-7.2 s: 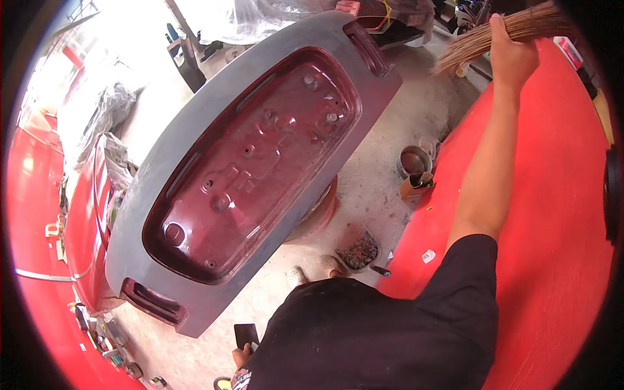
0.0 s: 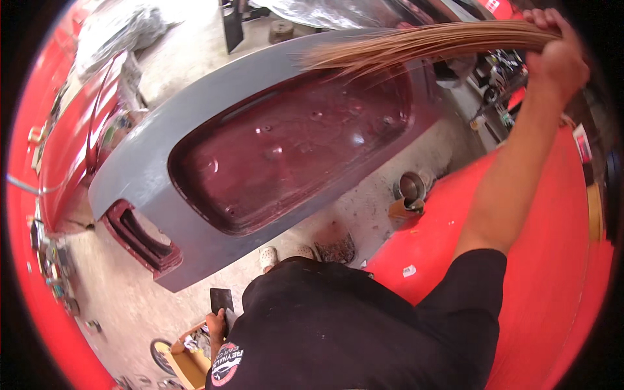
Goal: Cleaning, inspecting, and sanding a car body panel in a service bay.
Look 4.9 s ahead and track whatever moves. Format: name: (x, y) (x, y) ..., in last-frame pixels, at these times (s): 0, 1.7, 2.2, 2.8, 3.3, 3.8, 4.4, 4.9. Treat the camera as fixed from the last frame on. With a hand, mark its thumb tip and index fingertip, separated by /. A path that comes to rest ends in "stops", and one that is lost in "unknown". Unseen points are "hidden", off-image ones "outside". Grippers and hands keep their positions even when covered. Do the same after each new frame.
brown stick broom: hidden hidden (406, 240) (327, 297) (323, 302) (305, 303) stops
dark metal scraper with rounded corners: (221, 301) (231, 320) (223, 342) (180, 347) (160, 330) (162, 329) (180, 282) (190, 243)
gray rectangular metal scraper: (230, 321) (255, 343) (244, 360) (195, 374) (165, 362) (157, 364) (163, 346) (138, 328)
left hand: (223, 309)/(217, 317) (237, 328)/(235, 337) (225, 348)/(226, 355) (182, 355)/(181, 363) (158, 338)/(153, 349) (157, 338)/(158, 352) (160, 313)/(171, 312) (133, 300)/(143, 299)

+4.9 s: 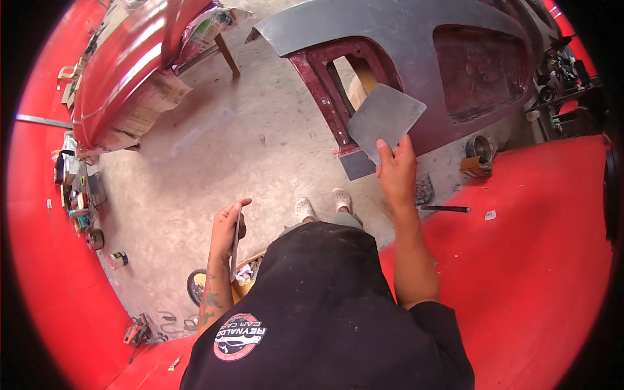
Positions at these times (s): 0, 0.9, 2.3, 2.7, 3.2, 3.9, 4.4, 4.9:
dark metal scraper with rounded corners: (386, 122) (375, 117) (359, 94) (358, 89) (358, 88) (355, 97) (357, 94) (404, 154)
gray rectangular metal scraper: (235, 246) (254, 245) (312, 221) (314, 224) (314, 225) (315, 229) (315, 230) (277, 222)
left hand: (239, 203)/(251, 203) (257, 202)/(266, 202) (336, 162)/(335, 148) (337, 166)/(334, 148) (340, 168)/(333, 150) (341, 170)/(334, 147) (342, 171)/(336, 147) (285, 174)/(286, 160)
right hand: (381, 141)/(386, 137) (384, 130)/(391, 126) (375, 104)/(382, 91) (374, 99)/(382, 84) (374, 97)/(381, 81) (368, 106)/(378, 97) (369, 101)/(380, 94) (414, 166)/(409, 152)

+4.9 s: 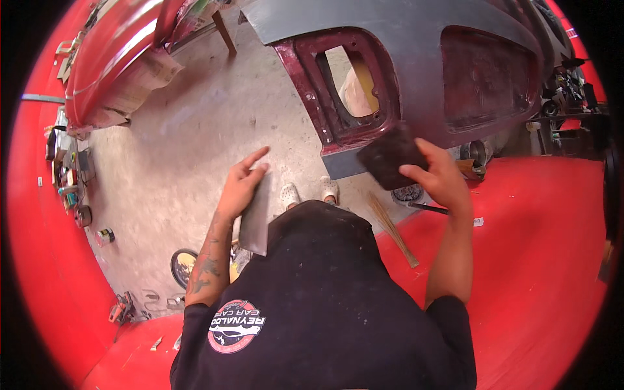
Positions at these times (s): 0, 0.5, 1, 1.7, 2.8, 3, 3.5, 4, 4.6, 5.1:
dark metal scraper with rounded corners: (393, 158) (362, 129) (341, 135) (366, 85) (365, 103) (382, 101) (384, 105) (350, 63) (409, 100) (395, 76)
gray rectangular metal scraper: (255, 214) (254, 220) (242, 224) (242, 235) stops
left hand: (266, 167)/(269, 151) (258, 170)/(266, 165) (242, 179)/(249, 174) (237, 193)/(244, 187) (237, 193)/(244, 189) (236, 194)/(244, 190) (233, 194)/(241, 191) (236, 191)/(243, 198) (236, 196)/(244, 199) (232, 196)/(240, 199)
right hand: (402, 172)/(398, 156) (364, 136)/(375, 127) (353, 145)/(351, 122) (353, 109)/(355, 106) (357, 119)/(364, 121) (361, 128)/(369, 124) (377, 118)/(384, 103) (374, 83)/(361, 51) (407, 118)/(417, 100) (399, 93)/(408, 72)

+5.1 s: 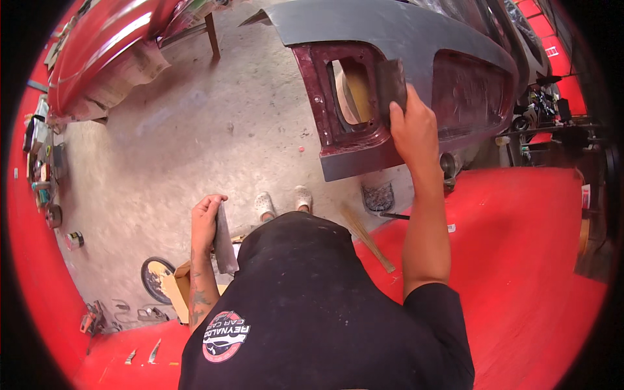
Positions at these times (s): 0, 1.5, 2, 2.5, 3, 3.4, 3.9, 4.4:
dark metal scraper with rounded corners: (392, 90) (379, 81) (320, 36) (278, 31) (281, 34) (259, 8) (286, 17) (311, 136)
gray rectangular metal scraper: (224, 240) (225, 240) (224, 245) (230, 246) (228, 256) (227, 254) (229, 253) (229, 249)
left hand: (219, 198)/(226, 201) (217, 200)/(221, 211) (212, 205)/(220, 210) (217, 209)/(225, 213) (212, 222)/(221, 224) (212, 222)/(220, 224) (213, 220)/(221, 223) (213, 214)/(222, 216)
right hand: (394, 105)/(403, 87) (391, 95)/(398, 86) (331, 42)/(347, 21) (275, 19)/(256, 7) (286, 18)/(265, 13) (268, 7)/(256, 0) (283, 0)/outside (325, 142)/(315, 119)

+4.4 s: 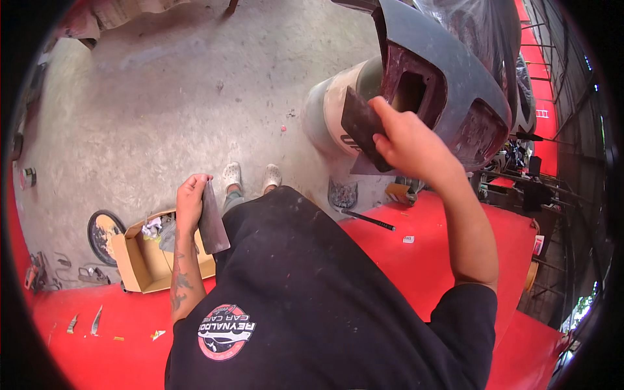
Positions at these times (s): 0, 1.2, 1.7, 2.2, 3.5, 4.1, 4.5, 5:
dark metal scraper with rounded corners: (366, 128) (359, 169) (379, 58) (369, 35) (379, 29) (377, 37) (347, 10) (306, 17)
gray rectangular metal scraper: (212, 219) (207, 198) (212, 155) (136, 77) (146, 52) (149, 49) (142, 55) (123, 61)
left hand: (202, 176)/(210, 180) (191, 160)/(200, 176) (197, 113)/(205, 130) (142, 39)/(141, 52) (157, 17)/(152, 30) (161, 15)/(154, 29) (151, 21)/(146, 34) (129, 28)/(128, 41)
right hand: (378, 138)/(376, 114) (357, 179)/(363, 162) (372, 77)/(397, 55) (371, 54)/(379, 23) (367, 36)/(384, 29) (368, 39)/(376, 38) (340, 14)/(358, 13) (305, 27)/(310, 14)

